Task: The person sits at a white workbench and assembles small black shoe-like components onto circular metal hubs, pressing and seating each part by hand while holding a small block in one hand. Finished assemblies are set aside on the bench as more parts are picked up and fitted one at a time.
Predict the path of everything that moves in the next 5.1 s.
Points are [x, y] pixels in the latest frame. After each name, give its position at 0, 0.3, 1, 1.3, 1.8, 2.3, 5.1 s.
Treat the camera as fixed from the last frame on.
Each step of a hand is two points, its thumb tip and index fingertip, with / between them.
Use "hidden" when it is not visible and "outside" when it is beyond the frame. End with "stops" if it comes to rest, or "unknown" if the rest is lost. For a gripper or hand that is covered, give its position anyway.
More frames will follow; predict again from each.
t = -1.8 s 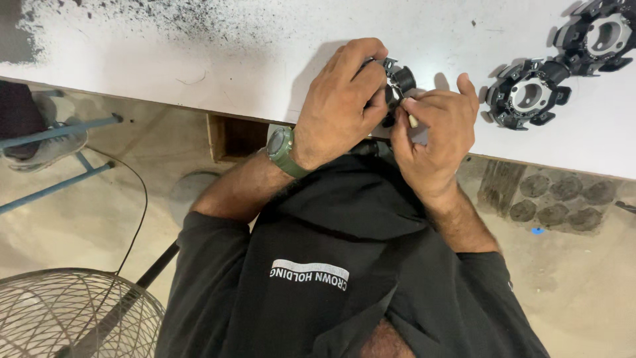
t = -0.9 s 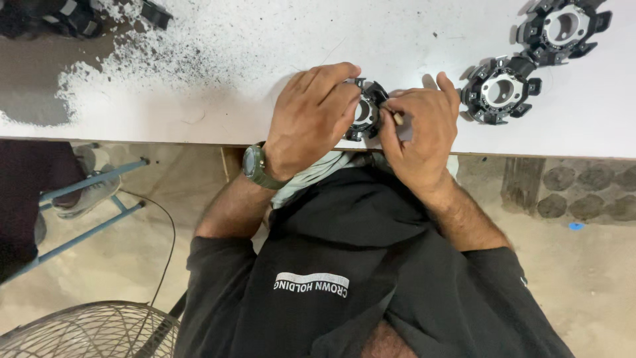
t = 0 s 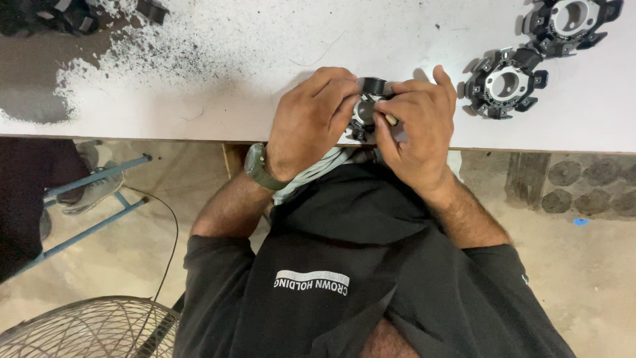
small blade with taped handle: [389, 116] [391, 119] [394, 113] [429, 127] [628, 121] [620, 125] [486, 53]
black stator with metal hub: [368, 107] [367, 108] [369, 108] [376, 120] [553, 83] outside outside
black stator with metal hub: [505, 85] [505, 85] [505, 85] [505, 85] [505, 85] [586, 27] outside
left hand: [354, 100]/[353, 90] [353, 107]/[352, 98] [361, 104]/[358, 93] [370, 113]/[347, 60] [494, 131]/[550, 48] [544, 88]/outside outside
right hand: [377, 112]/[383, 106] [380, 115]/[386, 109] [385, 102]/[383, 98] [424, 130]/[440, 131] [617, 129]/outside [609, 133]/[630, 139] [482, 57]/[495, 54]

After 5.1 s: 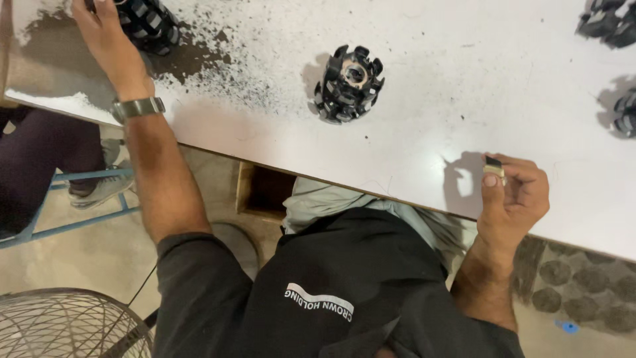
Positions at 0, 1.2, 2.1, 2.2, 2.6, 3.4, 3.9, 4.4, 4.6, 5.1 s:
small blade with taped handle: [493, 169] [496, 173] [489, 169] [484, 176] [439, 201] [428, 208] stops
black stator with metal hub: [355, 75] [327, 104] [391, 156] [404, 170] [409, 179] [407, 190] stops
black stator with metal hub: [348, 88] [326, 113] [277, 97] stops
black stator with metal hub: [341, 100] [325, 128] [287, 106] stops
left hand: outside [344, 133]/[361, 96] [400, 186]/[406, 120] [419, 201]/[434, 137] [405, 191]/[422, 180] [409, 197]/[404, 181] [408, 197]/[404, 182] [405, 193]/[407, 186] [403, 199]/[404, 192] [406, 194]/[402, 190]
right hand: [490, 171]/[500, 171] [493, 178]/[506, 174] [485, 176]/[504, 171] [480, 182]/[501, 175] [438, 203]/[454, 196] [423, 207]/[437, 205] [424, 210]/[436, 210] [422, 207]/[431, 205] [421, 206]/[428, 204] [422, 207]/[433, 207]

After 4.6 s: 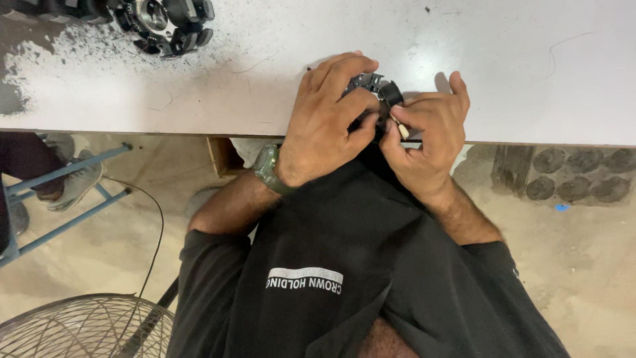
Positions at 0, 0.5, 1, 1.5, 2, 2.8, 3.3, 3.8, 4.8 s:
small blade with taped handle: [399, 126] [402, 123] [404, 125] [415, 113] [407, 116] [404, 119] [400, 128] [397, 128] [396, 121]
black stator with metal hub: [371, 105] [372, 104] [374, 101] [372, 104] [371, 108] [376, 110] [378, 118] stops
left hand: [369, 117]/[367, 107] [372, 109]/[365, 105] [373, 104]/[366, 102] [367, 103]/[355, 90] [367, 101]/[365, 82] [365, 106]/[366, 93] [370, 105]/[372, 91] [363, 110]/[362, 99] [366, 107]/[364, 98]
right hand: [392, 119]/[399, 116] [393, 120]/[405, 117] [393, 115]/[400, 114] [408, 111]/[420, 108] [397, 111]/[406, 105] [396, 111]/[405, 109] [393, 123]/[401, 123] [387, 123]/[397, 120] [390, 119]/[396, 119]

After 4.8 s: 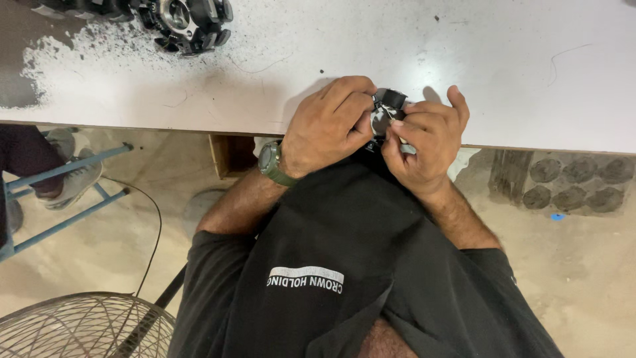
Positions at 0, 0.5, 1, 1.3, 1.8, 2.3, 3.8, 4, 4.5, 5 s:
small blade with taped handle: [396, 127] [400, 125] [437, 100] [490, 74] [452, 113] [402, 119] [402, 129] [402, 129] [404, 127] [408, 117]
black stator with metal hub: [382, 119] [379, 120] [433, 66] [531, 21] stops
black stator with metal hub: [178, 14] [178, 14] [178, 14] [174, 4] [374, 102] [376, 103] [374, 107] [374, 108] stops
left hand: [369, 112]/[367, 104] [357, 111]/[356, 106] [220, 25]/outside [210, 39]/outside [391, 131]/[368, 81] [376, 111]/[373, 96] [373, 110]/[366, 105] [371, 106]/[369, 100] [369, 102]/[364, 97] [375, 107]/[369, 88]
right hand: [391, 125]/[397, 126] [397, 124]/[403, 124] [431, 103]/[437, 98] [488, 80]/[508, 66] [448, 117]/[468, 113] [397, 122]/[409, 115] [394, 123]/[405, 122] [393, 122]/[401, 122] [399, 122]/[407, 120] [402, 116]/[411, 113]

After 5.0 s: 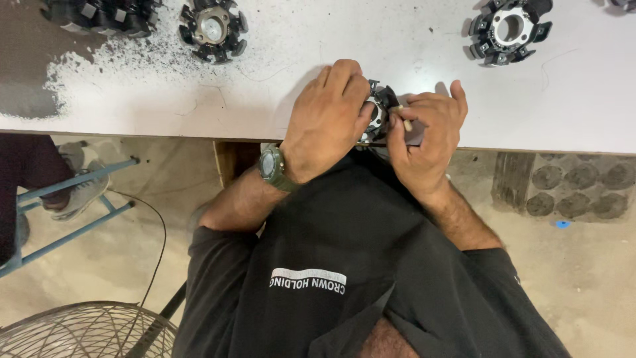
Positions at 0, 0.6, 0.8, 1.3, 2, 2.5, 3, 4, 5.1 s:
small blade with taped handle: [402, 117] [401, 116] [400, 116] [387, 127] [384, 124] [439, 104] [486, 74] [373, 121] [374, 120]
black stator with metal hub: [369, 111] [368, 111] [368, 112] [371, 118] [371, 117] [422, 96] [470, 74] stops
black stator with metal hub: [213, 29] [213, 29] [213, 29] [213, 29] [213, 29] [213, 29] [325, 101] [345, 107] [348, 106]
left hand: [371, 109]/[364, 91] [358, 107]/[365, 88] [358, 118]/[368, 103] [359, 113]/[362, 99] [356, 122]/[356, 111] [270, 63]/[229, 21] [329, 125]/[348, 53] [344, 110]/[344, 100] [344, 106]/[340, 101]
right hand: [397, 117]/[404, 113] [394, 114]/[402, 109] [393, 114]/[400, 109] [379, 126]/[387, 123] [379, 122]/[385, 119] [430, 101]/[437, 97] [482, 89]/[493, 80] [368, 121]/[374, 113] [369, 118]/[373, 113]

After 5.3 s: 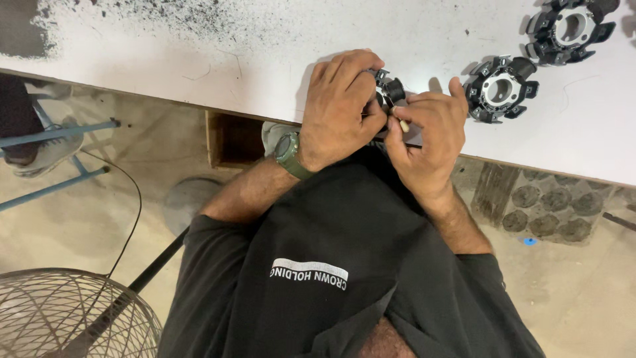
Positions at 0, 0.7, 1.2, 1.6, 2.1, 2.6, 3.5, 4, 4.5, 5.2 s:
small blade with taped handle: [400, 120] [413, 113] [409, 114] [409, 113] [400, 124] [399, 121] [467, 132] [588, 132] [597, 148] outside
black stator with metal hub: [571, 28] [571, 28] [571, 28] [571, 28] [571, 28] [571, 28] [571, 28] [571, 28] [571, 28] outside
black stator with metal hub: [500, 89] [500, 89] [500, 89] [500, 89] [500, 89] [500, 89] [500, 89] [500, 89] [565, 68] outside
black stator with metal hub: [376, 100] [374, 103] [377, 103] [375, 102] [379, 109] [378, 109] [391, 114] [518, 93] [589, 58] outside
left hand: [369, 101]/[369, 92] [368, 99]/[362, 85] [368, 94]/[375, 73] [368, 91]/[374, 81] [371, 97]/[377, 84] [358, 104]/[362, 95] [381, 109]/[362, 57] [503, 139]/[555, 74] [550, 109]/[634, 45] outside
right hand: [393, 116]/[400, 113] [407, 114]/[417, 110] [402, 113]/[410, 106] [400, 111]/[408, 104] [392, 118]/[401, 113] [389, 116]/[398, 111] [455, 131]/[476, 136] [580, 141]/[595, 145] [590, 156]/[607, 159] outside

